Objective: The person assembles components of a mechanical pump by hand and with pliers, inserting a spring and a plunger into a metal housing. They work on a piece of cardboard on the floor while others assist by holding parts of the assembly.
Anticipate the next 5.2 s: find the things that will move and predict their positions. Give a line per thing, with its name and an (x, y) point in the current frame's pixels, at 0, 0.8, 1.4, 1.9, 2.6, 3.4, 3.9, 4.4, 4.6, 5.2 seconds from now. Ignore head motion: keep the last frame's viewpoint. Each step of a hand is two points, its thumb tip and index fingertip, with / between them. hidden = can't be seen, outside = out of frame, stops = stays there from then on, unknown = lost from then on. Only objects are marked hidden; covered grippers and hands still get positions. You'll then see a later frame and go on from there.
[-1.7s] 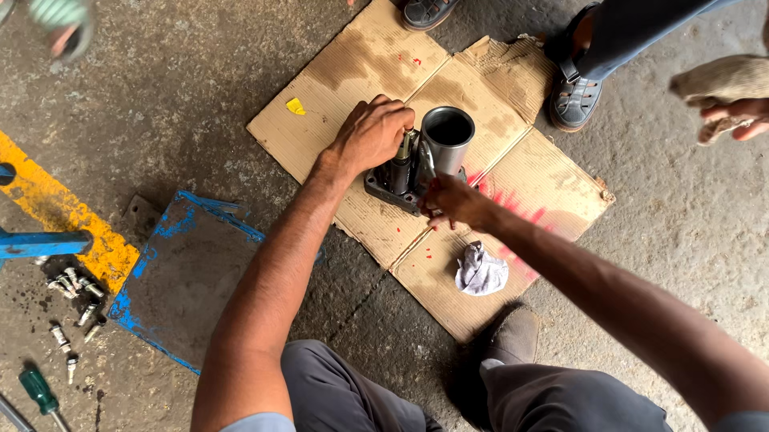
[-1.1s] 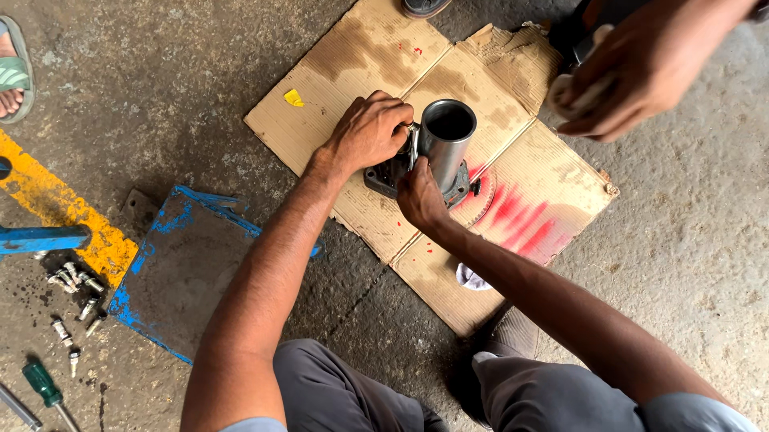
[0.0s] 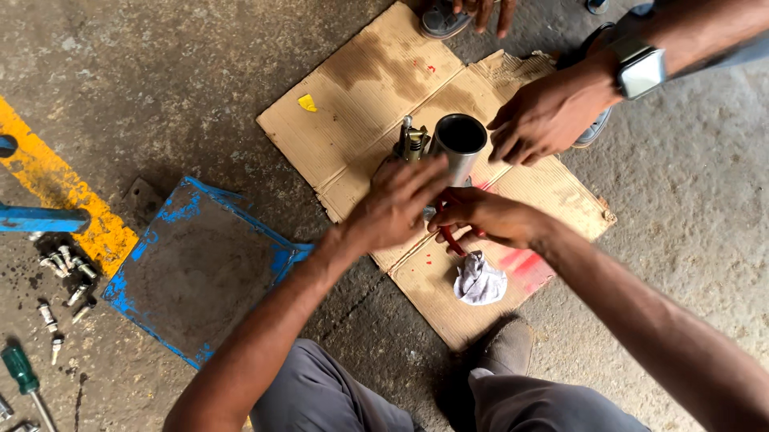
small red-handled cutters with silver jaws: (449, 228) (443, 241) (461, 247) stops
left hand: (423, 206)/(439, 172) (406, 138)/(394, 120) (409, 146)/(398, 127) (409, 153)/(404, 125) (413, 157)/(409, 131) (414, 158)/(408, 133) (414, 158)/(408, 132) (421, 153)/(414, 126) (417, 141)/(412, 125) (418, 131)/(406, 116)
right hand: (433, 218)/(428, 218) (445, 256)/(446, 237) (423, 160)/(418, 131) (421, 153)/(422, 132) (424, 153)/(425, 139) (424, 156)/(423, 142) (424, 157)/(422, 144) (431, 153)/(426, 138) (433, 146)/(428, 133) (437, 111)/(430, 101)

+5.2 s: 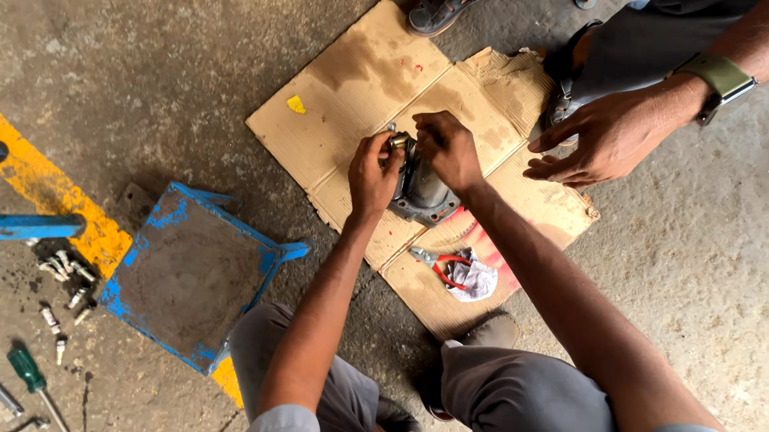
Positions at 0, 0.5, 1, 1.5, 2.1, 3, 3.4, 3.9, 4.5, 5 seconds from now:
small red-handled cutters with silver jaws: (439, 263) (439, 263) (439, 263) (439, 263) (441, 268) (410, 200) (411, 195) (411, 190) stops
left hand: (402, 150)/(390, 134) (395, 135)/(386, 136) (400, 129)/(391, 144) (407, 154)/(395, 152) (399, 151)/(396, 138) (414, 156)/(397, 146) (410, 161)/(395, 145) (413, 164)/(398, 145) (414, 158)/(397, 148) (413, 163)/(397, 140)
right hand: (423, 134)/(416, 122) (423, 131)/(416, 123) (420, 138)/(412, 134) (450, 193)/(435, 181) (440, 277)/(440, 262) (421, 219)/(403, 203) (418, 202)/(410, 198) (415, 193)/(411, 203) (418, 190)/(399, 198) (419, 185)/(401, 198)

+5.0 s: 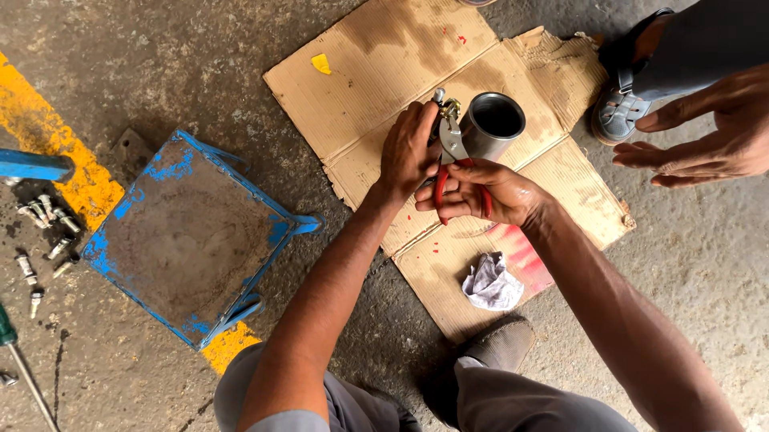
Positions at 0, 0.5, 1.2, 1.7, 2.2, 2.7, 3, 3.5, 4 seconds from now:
small red-handled cutters with silver jaws: (455, 162) (459, 159) (475, 169) (477, 160) (456, 152) (446, 151) (444, 149) (446, 149) (459, 152)
right hand: (455, 162)/(430, 172) (458, 161)/(443, 174) (469, 183)/(458, 180) (479, 181)/(468, 176) (454, 175)/(435, 161) (445, 162)/(426, 159) (442, 165)/(419, 152) (450, 160)/(422, 150) (465, 155)/(443, 162)

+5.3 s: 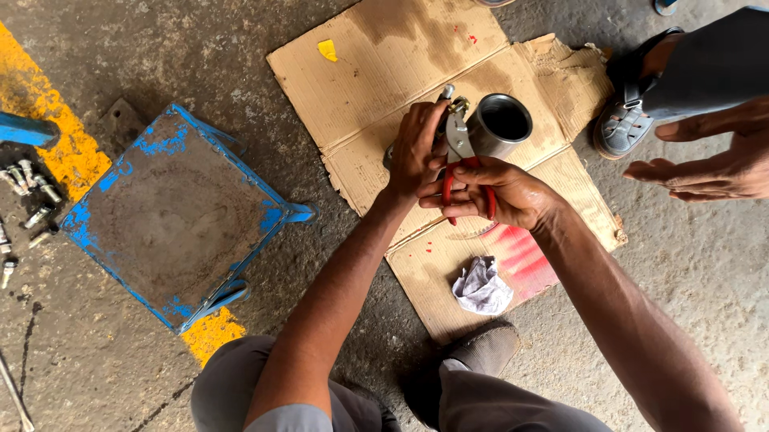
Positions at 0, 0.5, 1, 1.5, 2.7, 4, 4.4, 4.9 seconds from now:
small red-handled cutters with silver jaws: (461, 157) (445, 184) (438, 174) (453, 167) (469, 163) (481, 144) (493, 254) (484, 267)
left hand: (453, 134)/(445, 99) (449, 131)/(442, 100) (445, 134)/(441, 101) (447, 137)/(446, 101) (445, 128)/(438, 98) (450, 129)/(444, 102) (446, 142)/(439, 112) (364, 149)/(361, 133)
right hand: (457, 168)/(434, 163) (460, 210)/(429, 182) (460, 193)/(426, 165) (457, 167)/(449, 178) (471, 163)/(454, 158) (514, 146)/(504, 137) (483, 254)/(484, 246) (464, 226)/(468, 200)

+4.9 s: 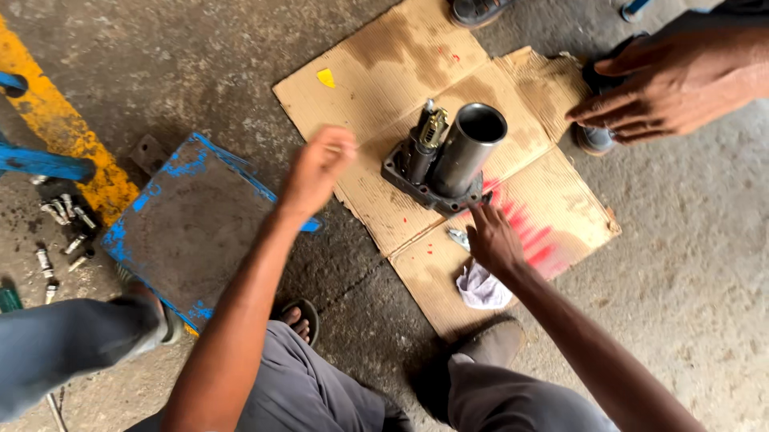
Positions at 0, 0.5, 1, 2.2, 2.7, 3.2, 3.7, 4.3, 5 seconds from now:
large red-handled combination pliers: hidden (283, 247) (333, 259) (452, 208) (440, 216) (442, 228) (440, 218) (438, 213) (404, 202)
red-handled needle-nose pliers with dark jaws: hidden (195, 227) (281, 240) (364, 257) stops
left hand: (349, 155)/(349, 145) (275, 279)/(225, 243) (313, 224)/(334, 204) (397, 189)/(395, 187) (429, 142)/(432, 138) (417, 157)/(432, 129) (422, 153)/(435, 131) (428, 144)/(439, 140) (418, 134)/(431, 137)
right hand: (470, 229)/(472, 204) (434, 268)/(424, 263) (376, 266)/(352, 195) (443, 242)/(439, 203) (433, 242)/(431, 213) (437, 251)/(436, 220) (435, 245)/(429, 214) (439, 232)/(424, 206) (400, 218)/(387, 198)

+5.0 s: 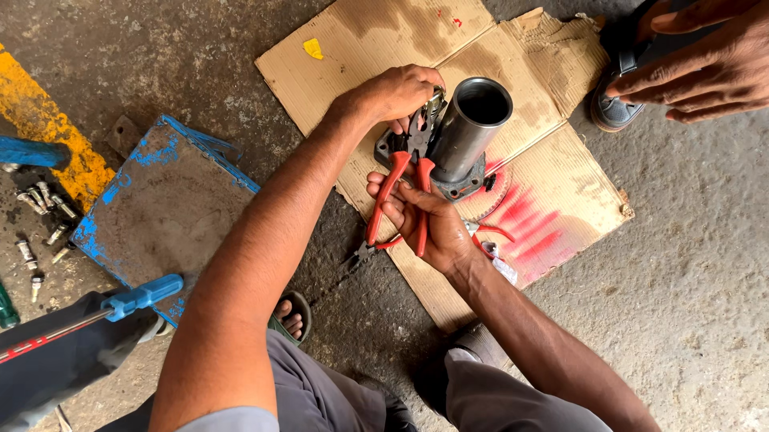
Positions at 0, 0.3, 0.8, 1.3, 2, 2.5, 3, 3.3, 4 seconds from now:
large red-handled combination pliers: (410, 168) (419, 167) (434, 164) (461, 179) (434, 114) hidden hidden hidden hidden
left hand: (425, 88)/(439, 91) (426, 88)/(437, 88) (428, 83)/(441, 82) (432, 81)/(442, 75) (391, 32)/(398, 20) outside outside outside unknown
right hand: (406, 186)/(391, 163) (418, 181)/(400, 163) (445, 164)/(415, 160) (462, 190)/(450, 168) (428, 127)/(418, 105) outside outside outside outside

